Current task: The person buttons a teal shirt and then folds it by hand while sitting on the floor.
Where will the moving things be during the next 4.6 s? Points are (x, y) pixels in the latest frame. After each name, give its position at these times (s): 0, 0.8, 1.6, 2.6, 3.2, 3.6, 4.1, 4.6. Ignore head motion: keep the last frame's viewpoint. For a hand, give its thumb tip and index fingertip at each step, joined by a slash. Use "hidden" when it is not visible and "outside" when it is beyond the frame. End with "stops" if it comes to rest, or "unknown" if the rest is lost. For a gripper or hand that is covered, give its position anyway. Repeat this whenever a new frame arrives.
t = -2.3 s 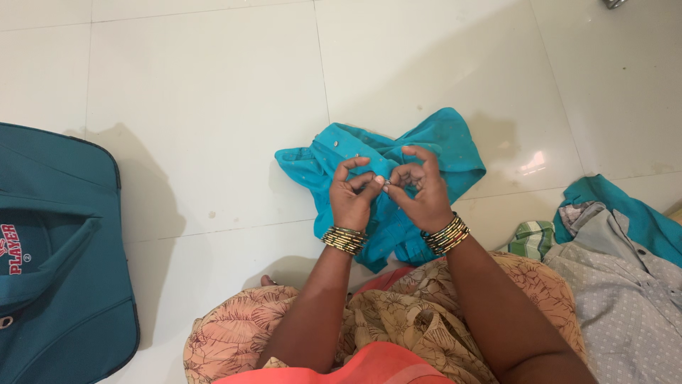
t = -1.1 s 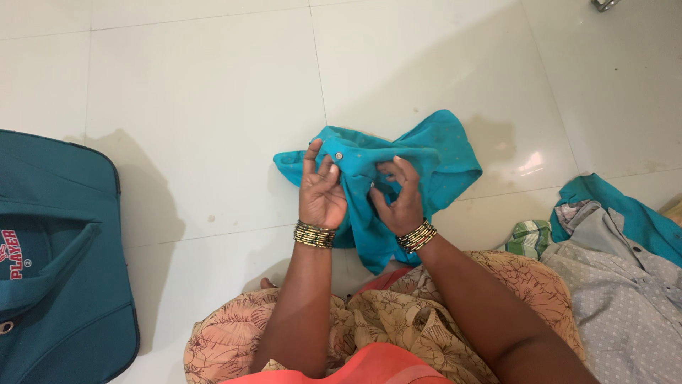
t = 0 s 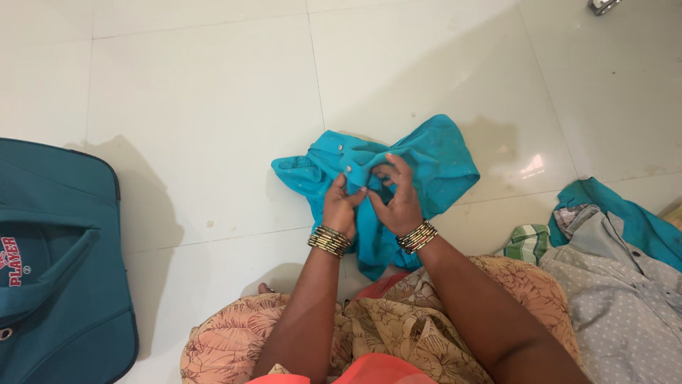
right hand: (367, 192)/(390, 154) (394, 169)/(408, 139) (391, 172)/(407, 139) (378, 188)/(392, 149) (385, 180)/(396, 148) (385, 179)/(396, 148) (378, 182)/(394, 147) (371, 187)/(384, 155)

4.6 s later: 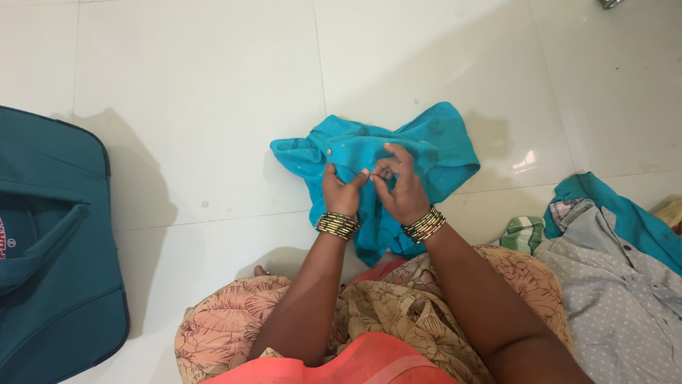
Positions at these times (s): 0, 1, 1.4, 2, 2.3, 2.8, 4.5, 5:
teal button-up shirt: (379, 171) (382, 184) (382, 188) (381, 189) (381, 193) (387, 197) (486, 96) (399, 144)
left hand: (368, 171)/(351, 152) (380, 208)/(372, 196) (386, 245)/(378, 215) (333, 179)/(306, 158) (329, 164)/(319, 155) (343, 157)/(338, 145) unknown
right hand: (373, 177)/(388, 144) (394, 229)/(391, 213) (380, 188)/(376, 177) (387, 212)/(383, 214) (385, 209)/(381, 205) (398, 164)/(409, 119) (523, 136)/(538, 115) (380, 283)/(368, 250)

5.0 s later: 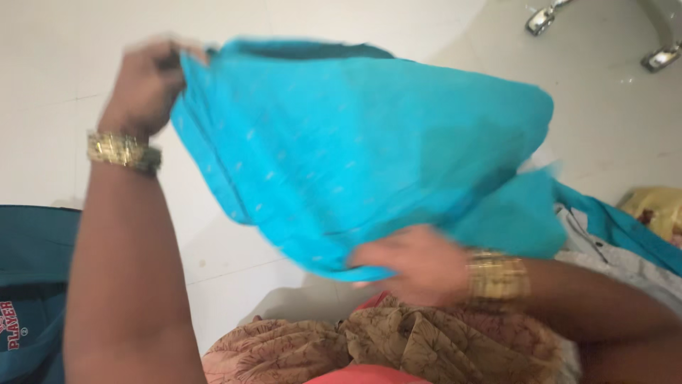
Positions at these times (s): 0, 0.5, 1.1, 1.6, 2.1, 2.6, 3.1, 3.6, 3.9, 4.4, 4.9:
teal button-up shirt: (368, 155) (361, 156) (358, 157) (351, 168) (357, 166) (355, 160) (352, 165) (348, 163) (352, 165) (350, 167) (358, 186)
left hand: (196, 78)/(204, 61) (278, 231)/(260, 194) (281, 257)/(265, 197) (281, 261)/(262, 201) (281, 259)/(265, 200) (280, 246)/(266, 193) (300, 264)/(301, 226) (290, 239)/(279, 246) (289, 243)/(277, 233) (333, 260)/(337, 233) (325, 229)/(324, 217)
right hand: (366, 287)/(351, 257) (337, 256)/(330, 239) (320, 205)/(316, 179) (432, 142)/(457, 126) (361, 155)/(362, 133) (492, 223)/(502, 192) (566, 200)/(572, 186) (523, 107)/(529, 89) (434, 162)/(431, 154) (400, 199)/(395, 174) (442, 176)/(443, 173)

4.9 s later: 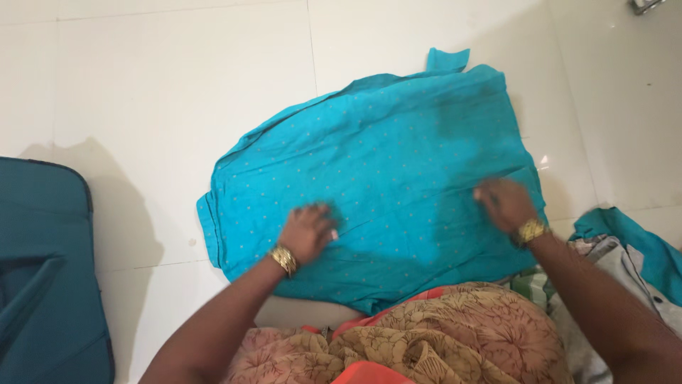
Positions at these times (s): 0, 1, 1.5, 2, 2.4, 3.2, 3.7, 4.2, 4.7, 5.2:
teal button-up shirt: (378, 192) (372, 196) (371, 181) (379, 180) (385, 187) (383, 184) (386, 179) (386, 173) (398, 168) (387, 158)
left hand: (335, 238)/(336, 224) (328, 137)/(321, 126) (348, 136)/(343, 118) (300, 132)/(309, 132) (270, 123)/(290, 113) (262, 131)/(281, 117) (252, 132)/(271, 115) (253, 121)/(274, 107) (190, 152)/(204, 150) (300, 136)/(268, 108)

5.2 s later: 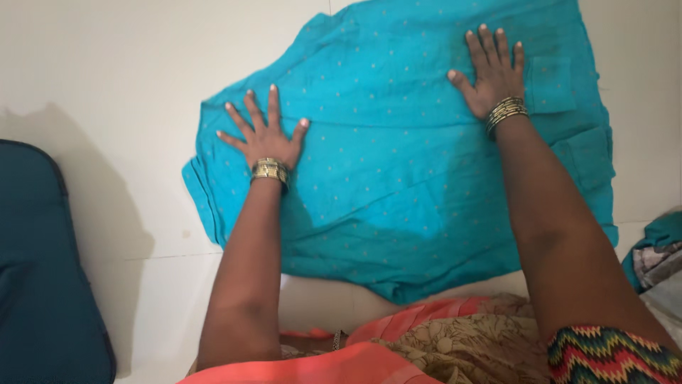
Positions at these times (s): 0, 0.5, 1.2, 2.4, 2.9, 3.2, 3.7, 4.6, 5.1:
teal button-up shirt: (410, 147) (418, 146) (412, 148) (409, 138) (390, 136) (386, 141) (390, 147) (395, 142) (391, 147)
left hand: (310, 124)/(273, 90) (381, 212)/(361, 163) (374, 208)/(355, 160) (270, 208)/(260, 195) (283, 210)/(273, 196) (280, 204)/(272, 202) (275, 209)/(269, 205) (358, 230)/(346, 200) (353, 266)/(348, 202)
right hand: (451, 75)/(472, 34) (449, 82)/(482, 38) (497, 136)/(525, 104) (406, 193)/(413, 189) (381, 240)/(393, 238) (381, 250)/(391, 250) (386, 254)/(395, 256) (384, 258)/(390, 261) (370, 245)/(357, 214)

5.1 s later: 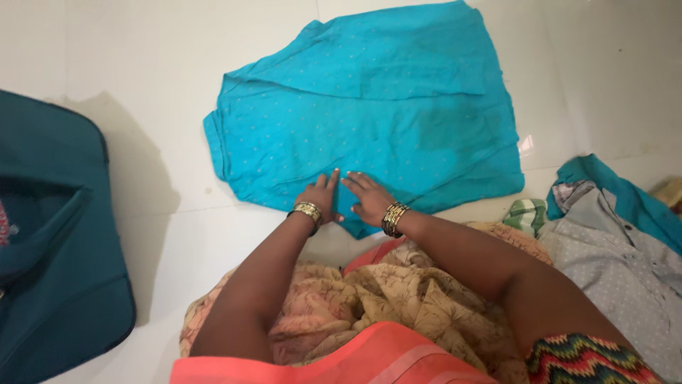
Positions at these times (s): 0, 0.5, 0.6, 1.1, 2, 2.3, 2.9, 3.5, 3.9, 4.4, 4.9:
teal button-up shirt: (371, 119) (371, 121) (372, 121) (372, 122) (376, 122) (377, 128) (376, 110) stops
left hand: (342, 223)/(336, 168) (341, 223)/(335, 163) (341, 223)/(335, 163) (340, 227)/(332, 167) (338, 219)/(335, 167) (328, 152)/(323, 143) (325, 51)/(311, 26) (323, 45)/(290, 11) (324, 44)/(281, 11) (327, 62)/(284, 34) (326, 66)/(284, 37)
right hand: (355, 208)/(344, 179) (441, 160)/(455, 125) (449, 158)/(466, 123) (450, 169)/(466, 124) (451, 180)/(466, 125) (441, 136)/(448, 113) (399, 88)/(411, 60) (396, 88)/(409, 60) (395, 89)/(407, 61) (395, 87)/(410, 59) (425, 81)/(450, 56)

